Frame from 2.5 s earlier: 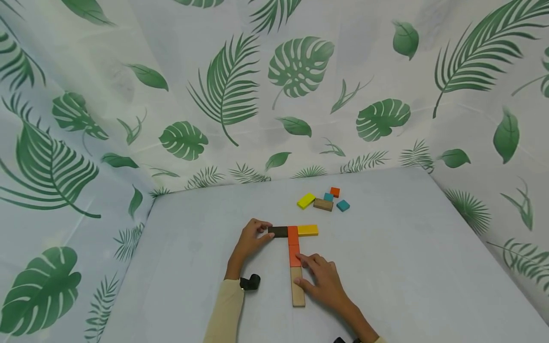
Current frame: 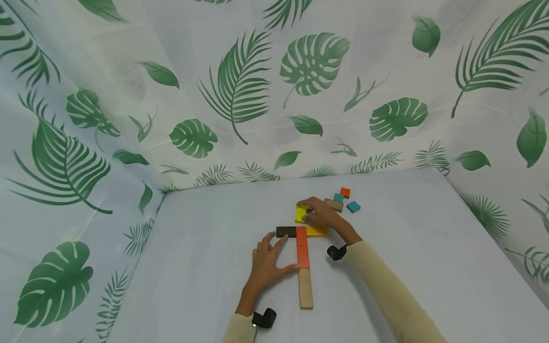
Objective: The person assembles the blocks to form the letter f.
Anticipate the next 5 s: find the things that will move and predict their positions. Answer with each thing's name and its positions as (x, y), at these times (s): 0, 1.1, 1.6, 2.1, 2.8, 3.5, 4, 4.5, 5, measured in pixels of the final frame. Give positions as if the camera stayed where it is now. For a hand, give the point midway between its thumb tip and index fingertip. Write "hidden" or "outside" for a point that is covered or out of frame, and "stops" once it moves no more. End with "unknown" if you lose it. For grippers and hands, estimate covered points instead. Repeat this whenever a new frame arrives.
short tan wooden block: (335, 205) (335, 205) (335, 205) (335, 205) (332, 200) (330, 195) (323, 196) (310, 199) (309, 199)
right hand: (309, 212) (310, 215) (309, 215) (309, 215) (325, 203) (333, 188) (329, 189) (323, 190) (321, 194)

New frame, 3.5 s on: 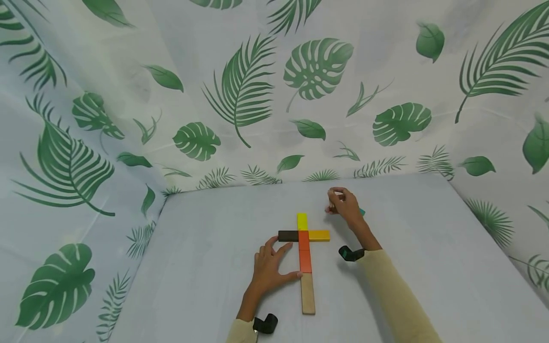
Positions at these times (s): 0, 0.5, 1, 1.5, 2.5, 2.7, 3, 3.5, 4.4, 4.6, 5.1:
short tan wooden block: (333, 199) (326, 200) (313, 203) (312, 203) (307, 204) stops
right hand: (336, 192) (332, 193) (326, 194) (324, 198) (317, 202) stops

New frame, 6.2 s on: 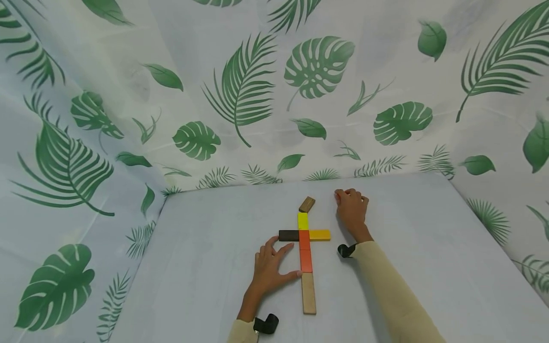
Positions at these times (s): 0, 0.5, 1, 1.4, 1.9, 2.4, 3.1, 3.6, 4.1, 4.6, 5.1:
small orange square block: (337, 197) (327, 198) (323, 198) stops
right hand: (346, 195) (336, 197) (330, 199) (328, 198) (326, 196) (326, 196) (326, 196) (327, 196) (327, 196) (327, 195) (340, 196)

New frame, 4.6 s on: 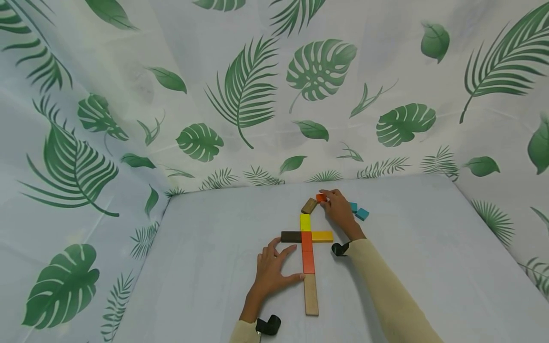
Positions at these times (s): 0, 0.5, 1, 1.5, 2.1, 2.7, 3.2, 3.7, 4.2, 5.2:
small teal square block: (353, 207) (351, 207) (348, 208) (342, 204) (334, 202) stops
right hand: (329, 197) (342, 197) (352, 207) (346, 207) (345, 201) (345, 198) (344, 199) (343, 199) (345, 198) (366, 212)

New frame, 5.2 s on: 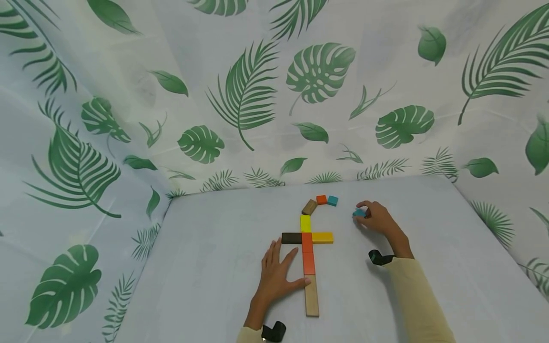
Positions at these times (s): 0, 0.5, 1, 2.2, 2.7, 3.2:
small teal square block: (360, 213) (360, 205) (358, 207) (343, 206) stops
right hand: (365, 213) (364, 206) (365, 207) (357, 209) stops

